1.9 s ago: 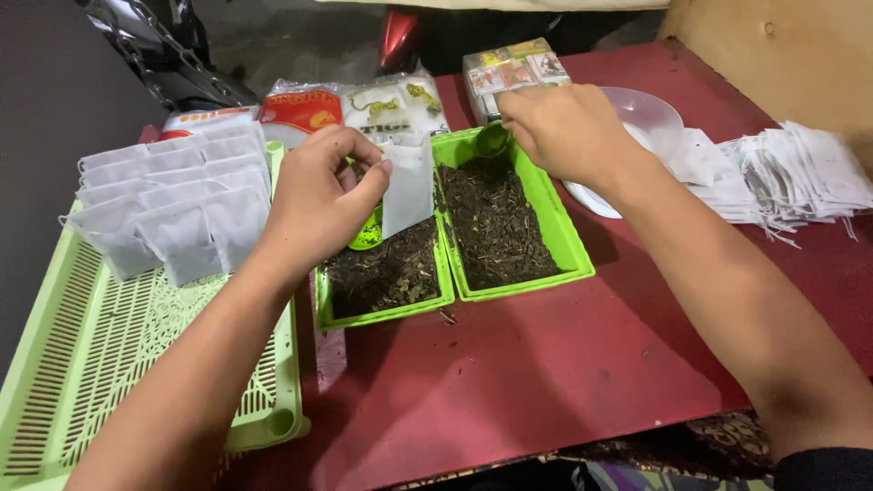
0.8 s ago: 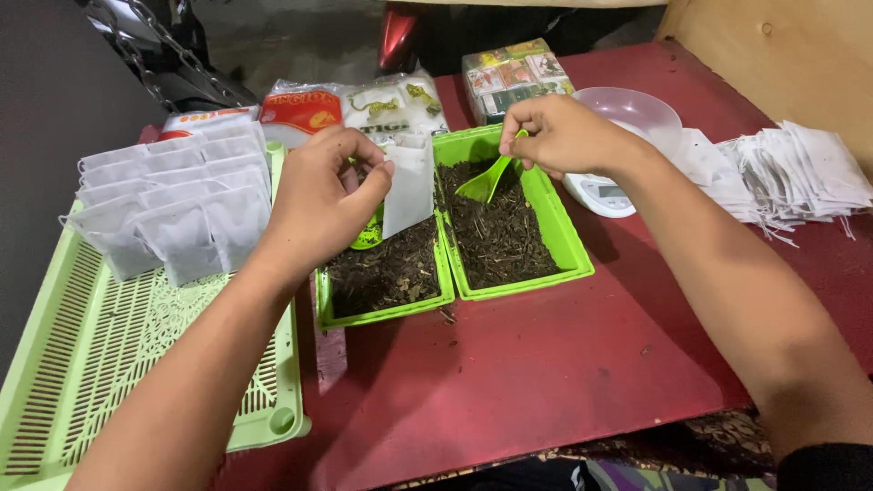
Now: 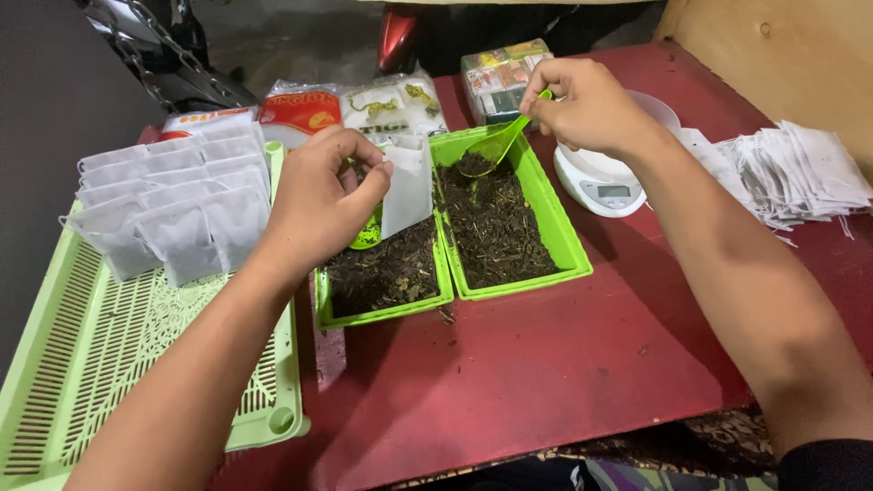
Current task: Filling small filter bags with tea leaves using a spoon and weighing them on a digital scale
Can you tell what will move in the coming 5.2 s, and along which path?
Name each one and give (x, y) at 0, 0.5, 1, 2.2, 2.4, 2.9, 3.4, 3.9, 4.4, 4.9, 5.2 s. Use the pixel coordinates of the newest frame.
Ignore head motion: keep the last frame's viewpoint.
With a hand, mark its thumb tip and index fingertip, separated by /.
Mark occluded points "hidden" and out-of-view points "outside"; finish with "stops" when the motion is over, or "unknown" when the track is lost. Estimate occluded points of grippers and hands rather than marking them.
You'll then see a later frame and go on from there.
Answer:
green plastic spoon: (501, 142) (500, 111) (481, 93) (452, 103) (452, 102) (454, 100) (453, 100) (451, 96) (447, 98) stops
right hand: (532, 106)/(529, 114) (539, 78)/(534, 79) (530, 57)/(532, 60) (491, 71)/(502, 79) (493, 69)/(504, 79) (492, 69)/(502, 77) (491, 70)/(501, 77) (491, 71)/(503, 75) (486, 74)/(495, 80) stops

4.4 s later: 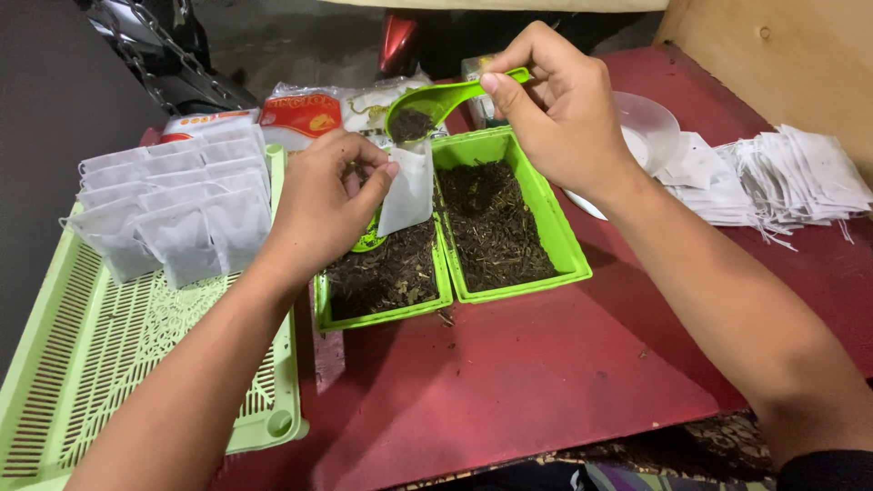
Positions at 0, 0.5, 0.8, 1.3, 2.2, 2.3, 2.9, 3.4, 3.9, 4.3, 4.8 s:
green plastic spoon: (447, 98) (444, 100) (444, 100) (445, 98) (450, 93) (455, 92) (486, 95) (495, 137) (495, 137) (482, 137) (476, 155)
left hand: (390, 167)/(383, 176) (390, 168)/(381, 176) (389, 167)/(381, 175) (387, 169)/(380, 178) (387, 168)/(381, 177) (387, 168)/(382, 177) (385, 166)/(380, 175) (380, 156)/(374, 166) (380, 153)/(376, 163) (376, 149)/(374, 146) (379, 150)/(376, 149)
right hand: (487, 74)/(496, 80) (485, 78)/(494, 81) (483, 79)/(495, 82) (484, 78)/(493, 86) (493, 66)/(505, 71) (497, 61)/(510, 67) (519, 46)/(529, 57) (507, 104)/(509, 109) (504, 123)/(509, 122) (500, 130)/(493, 129) (500, 144)/(496, 147)

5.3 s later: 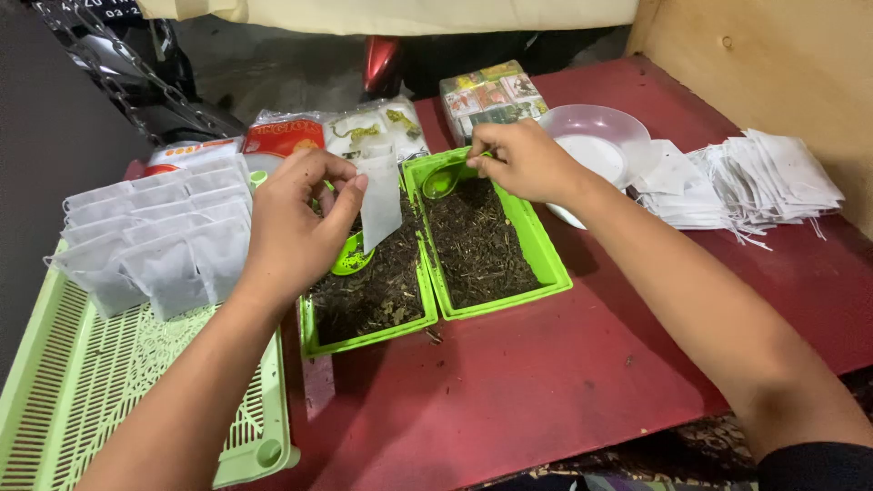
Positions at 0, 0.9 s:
green plastic spoon: (450, 175) (481, 220)
right hand: (475, 166)/(474, 165) (493, 199)/(494, 199)

